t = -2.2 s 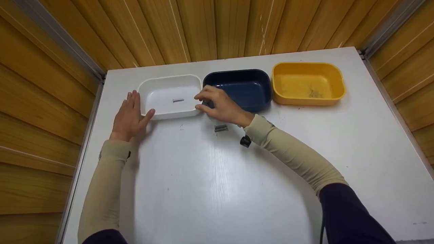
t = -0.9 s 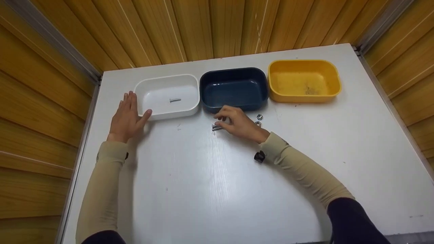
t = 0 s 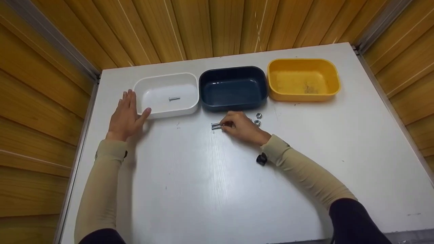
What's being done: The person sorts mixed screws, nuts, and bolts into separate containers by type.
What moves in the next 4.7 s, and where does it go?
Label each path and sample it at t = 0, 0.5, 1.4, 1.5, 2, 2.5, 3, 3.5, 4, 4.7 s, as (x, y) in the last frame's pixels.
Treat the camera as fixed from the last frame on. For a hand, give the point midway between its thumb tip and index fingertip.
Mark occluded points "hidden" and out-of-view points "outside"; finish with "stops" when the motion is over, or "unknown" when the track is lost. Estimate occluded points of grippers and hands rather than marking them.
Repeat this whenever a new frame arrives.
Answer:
long silver bolt: (218, 127) (217, 129) (216, 127) (215, 126) (210, 124) (201, 122) (188, 117) (179, 108) (175, 102) (172, 93)
right hand: (224, 130) (223, 132) (222, 129) (221, 128) (216, 127) (207, 124) (195, 119) (186, 110) (181, 104) (178, 95)

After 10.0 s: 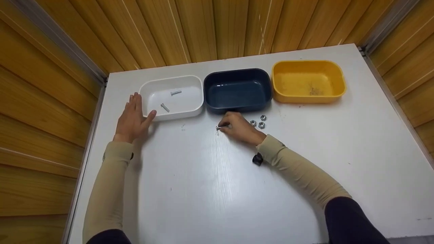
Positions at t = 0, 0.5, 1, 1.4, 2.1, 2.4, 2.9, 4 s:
long silver bolt: (222, 127) (220, 127) (215, 122) (209, 118) (193, 105) (186, 100) (180, 98) (181, 97)
right hand: (223, 131) (221, 130) (217, 126) (211, 121) (195, 108) (188, 102) (181, 100) (181, 92)

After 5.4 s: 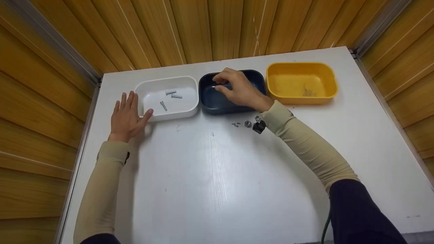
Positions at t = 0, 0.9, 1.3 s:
right hand: (217, 87) (238, 99) (243, 105)

